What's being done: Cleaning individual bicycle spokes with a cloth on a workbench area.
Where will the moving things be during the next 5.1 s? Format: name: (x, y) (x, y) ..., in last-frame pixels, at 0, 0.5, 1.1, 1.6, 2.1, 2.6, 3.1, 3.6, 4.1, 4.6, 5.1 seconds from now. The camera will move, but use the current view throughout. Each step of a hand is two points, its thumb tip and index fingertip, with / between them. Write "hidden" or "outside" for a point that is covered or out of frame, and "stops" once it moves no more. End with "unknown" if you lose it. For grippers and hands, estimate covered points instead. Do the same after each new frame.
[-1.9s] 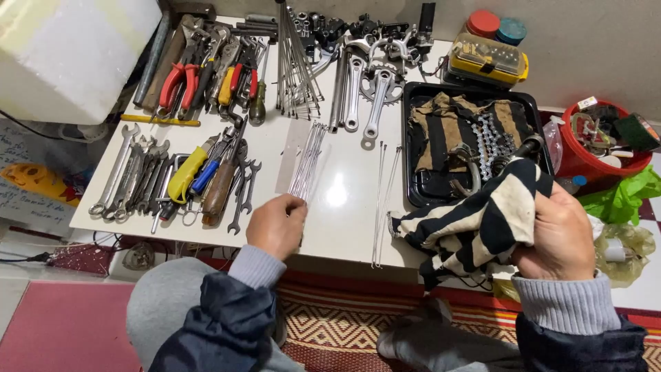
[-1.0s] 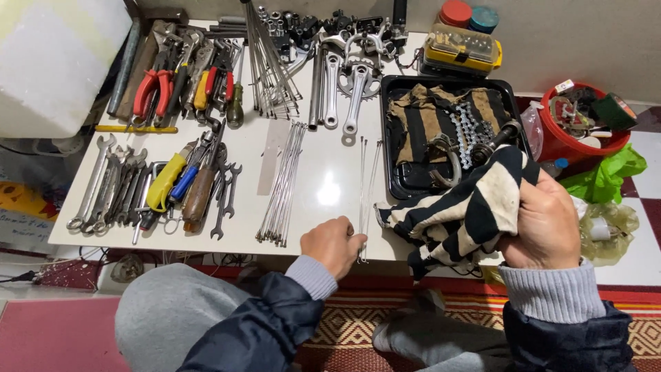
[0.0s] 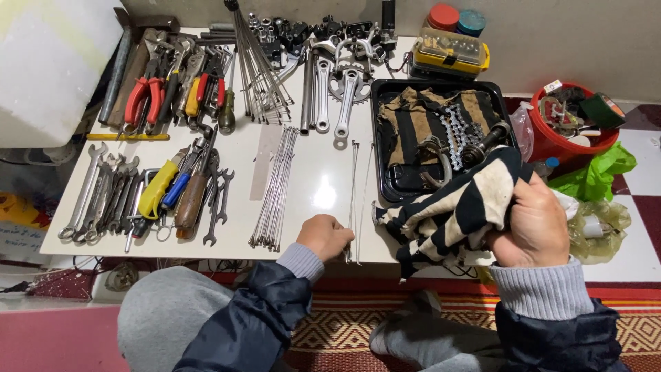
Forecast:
black and cream striped cloth: (460, 210) (445, 198) (448, 200) (438, 206) (423, 237) (444, 203) (418, 241) (484, 211) (412, 234) (467, 190) (454, 202)
silver bicycle spoke: (365, 202) (367, 195) (415, 126) (411, 104) (423, 104) (429, 106) (452, 117) (474, 106) (467, 158) (456, 171) (458, 165)
left hand: (345, 236)/(341, 242) (363, 235)/(366, 229) (402, 211)/(396, 187) (425, 196)/(414, 175) (404, 199)/(411, 177) (386, 187)/(411, 190) (400, 202)/(416, 218) (389, 198)/(421, 206) (401, 210)/(401, 230) (397, 213)/(399, 238) (394, 211)/(396, 218)
right hand: (504, 167)/(498, 160) (503, 173)/(493, 159) (486, 189)/(487, 171) (454, 209)/(490, 170) (430, 233)/(419, 218) (465, 168)/(474, 161) (412, 209)/(421, 180) (524, 165)/(513, 146) (426, 196)/(419, 177) (525, 131)/(506, 130) (513, 144)/(498, 143)

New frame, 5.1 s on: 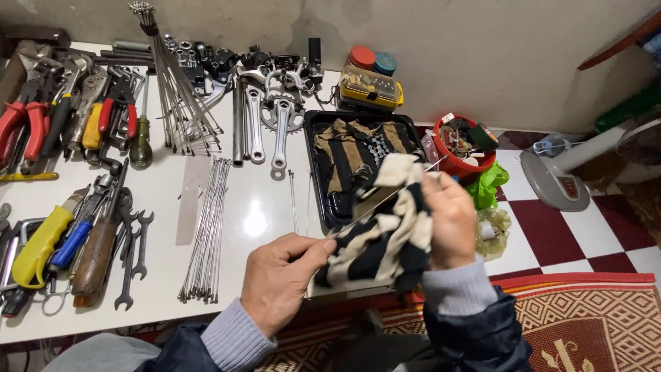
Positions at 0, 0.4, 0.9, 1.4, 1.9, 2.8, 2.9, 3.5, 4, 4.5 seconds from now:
black and cream striped cloth: (382, 232) (365, 240) (393, 223) (347, 262) (398, 217) (384, 228) (386, 226) (388, 228) (345, 274) (344, 261)
silver bicycle spoke: (384, 200) (373, 200) (375, 209) (369, 200) (371, 219) (376, 223) (375, 224) (375, 221) (361, 203) (364, 199)
left hand: (329, 250)/(331, 255) (323, 248)/(327, 252) (323, 257)/(324, 260) (316, 256)/(323, 240) (317, 265)/(324, 254) (328, 273)/(343, 267) (328, 273)/(343, 267) (327, 270)/(344, 269) (318, 255)/(327, 258) (322, 255)/(331, 259)
right hand: (425, 178)/(413, 177) (386, 194)/(384, 203) (432, 170)/(417, 176) (358, 217)/(355, 210) (414, 181)/(419, 167) (416, 175)/(402, 175) (418, 174)/(403, 173) (418, 174)/(404, 177) (355, 219)/(344, 215) (349, 228)/(341, 220)

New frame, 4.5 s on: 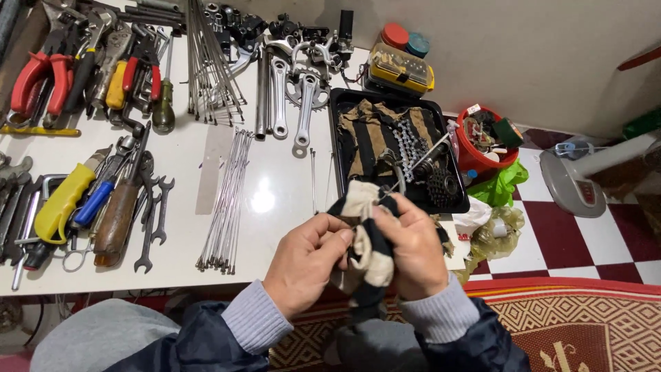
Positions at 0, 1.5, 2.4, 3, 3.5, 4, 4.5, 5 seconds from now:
black and cream striped cloth: (367, 246) (384, 247) (423, 215) (385, 228) (383, 209) (374, 258) (386, 236) (415, 215)
silver bicycle spoke: (395, 186) (403, 190) (395, 195) (380, 214) (363, 209) (395, 193) (392, 202) (397, 212)
left hand: (346, 237)/(354, 242) (341, 235)/(347, 233) (330, 226)/(335, 222) (345, 227)/(347, 229) (347, 249)/(353, 241) (353, 245)/(362, 242) (347, 250)/(349, 253) (348, 253)/(349, 254)
right hand: (376, 213)/(367, 204) (414, 189)/(406, 179) (463, 174)/(446, 164) (391, 210)/(396, 186) (391, 210)/(385, 191) (392, 201)/(380, 195) (406, 192)/(400, 190) (457, 166)/(442, 166)

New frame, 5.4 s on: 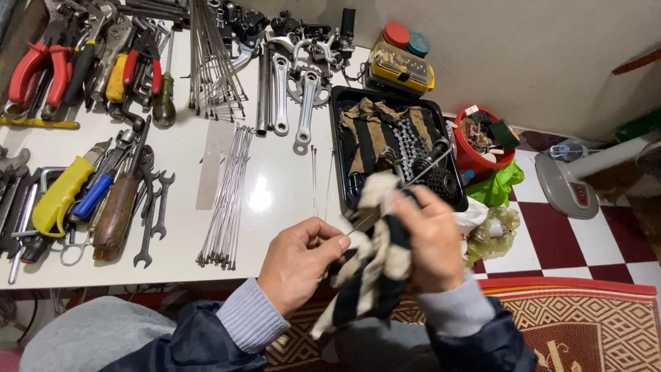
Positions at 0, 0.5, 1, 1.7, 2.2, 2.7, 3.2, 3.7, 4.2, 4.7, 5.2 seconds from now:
black and cream striped cloth: (374, 258) (378, 253) (418, 217) (392, 238) (401, 232) (422, 224) (427, 248) (393, 240) (409, 232) (355, 271) (416, 227)
silver bicycle spoke: (390, 202) (381, 200) (395, 216) (390, 202) (394, 212) (394, 203) (392, 216) (384, 218) (393, 224) (382, 203) (399, 221)
left hand: (345, 246)/(343, 248) (337, 247)/(346, 248) (343, 261)/(352, 260) (345, 255)/(351, 248) (345, 263)/(352, 256) (336, 253)/(342, 245) (330, 246)/(340, 238) (340, 263)/(347, 254) (351, 265)/(355, 257) (344, 245)/(345, 236) (353, 265)/(361, 264)
right hand: (396, 201)/(385, 197) (402, 196)/(388, 192) (445, 180)/(445, 171) (423, 190)/(405, 173) (429, 188)/(426, 186) (468, 183)/(468, 171) (469, 194)/(465, 181) (423, 196)/(409, 180) (442, 177)/(436, 177) (373, 216)/(372, 213) (451, 179)/(442, 170)

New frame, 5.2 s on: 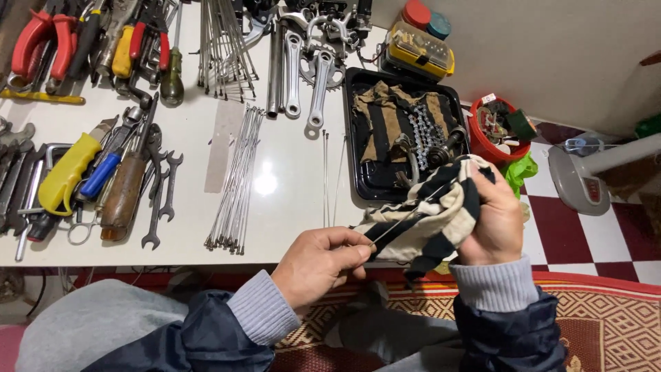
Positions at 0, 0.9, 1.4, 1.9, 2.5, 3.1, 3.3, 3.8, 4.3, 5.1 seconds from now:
black and cream striped cloth: (432, 217) (413, 238) (424, 231) (430, 227) (449, 225) (440, 223) (437, 223) (436, 222) (437, 196) (406, 193)
silver bicycle spoke: (415, 211) (384, 178) (250, 157) (236, 171) hidden hidden hidden hidden hidden hidden
silver bicycle spoke: (337, 193) (337, 193) (337, 193) (337, 193) (337, 193) (337, 193) (340, 189) (340, 192) (342, 200) (412, 182)
left hand: (366, 254)/(373, 253) (349, 236)/(353, 231) (242, 187)/(239, 183) (225, 184)/(218, 181) (318, 231)/(301, 236) (329, 232)/(316, 236) (325, 227)/(316, 236) (334, 224)/(321, 233) (333, 220)/(336, 214) (363, 231)/(365, 227)
right hand: (472, 168)/(463, 159) (437, 184)/(426, 177) (451, 181)/(440, 178) (458, 176)/(447, 173) (481, 176)/(470, 170) (466, 175)/(458, 171) (465, 175)/(456, 172) (464, 177)/(455, 175) (478, 168)/(471, 164) (419, 150)/(422, 151)

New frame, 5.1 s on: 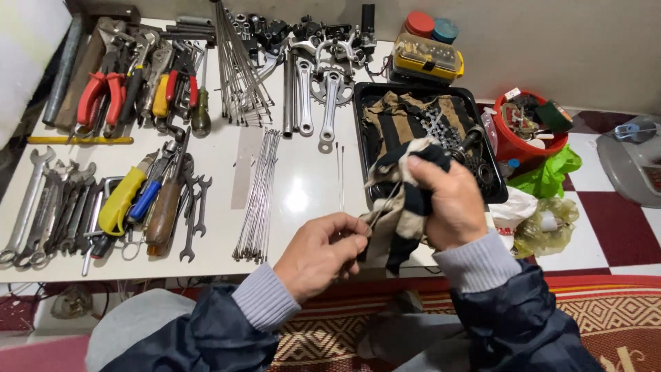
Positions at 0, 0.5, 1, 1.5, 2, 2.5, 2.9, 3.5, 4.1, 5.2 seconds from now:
black and cream striped cloth: (403, 202) (413, 188) (404, 201) (389, 215) (424, 194) (435, 186) (423, 199) (413, 204) (422, 203) (391, 217)
silver bicycle spoke: (398, 191) (393, 186) (415, 157) (407, 156) (398, 162) (394, 182) (354, 176) (363, 185) (377, 178) (383, 178)
left hand: (362, 241)/(367, 237) (352, 238)/(358, 234) (357, 219)/(362, 211) (361, 225)/(366, 218) (347, 222)/(354, 215) (343, 233)/(352, 227) (306, 211)/(318, 200) (314, 227)/(329, 207) (329, 223)/(336, 212) (348, 239)/(369, 237)
right hand: (411, 160)/(414, 160) (437, 148)/(435, 141) (426, 160)/(421, 160) (396, 182)/(391, 188) (474, 146)/(452, 144) (463, 143)/(462, 136) (441, 143)/(432, 152) (442, 144)/(435, 150) (454, 140)/(441, 143) (411, 163)/(401, 171)

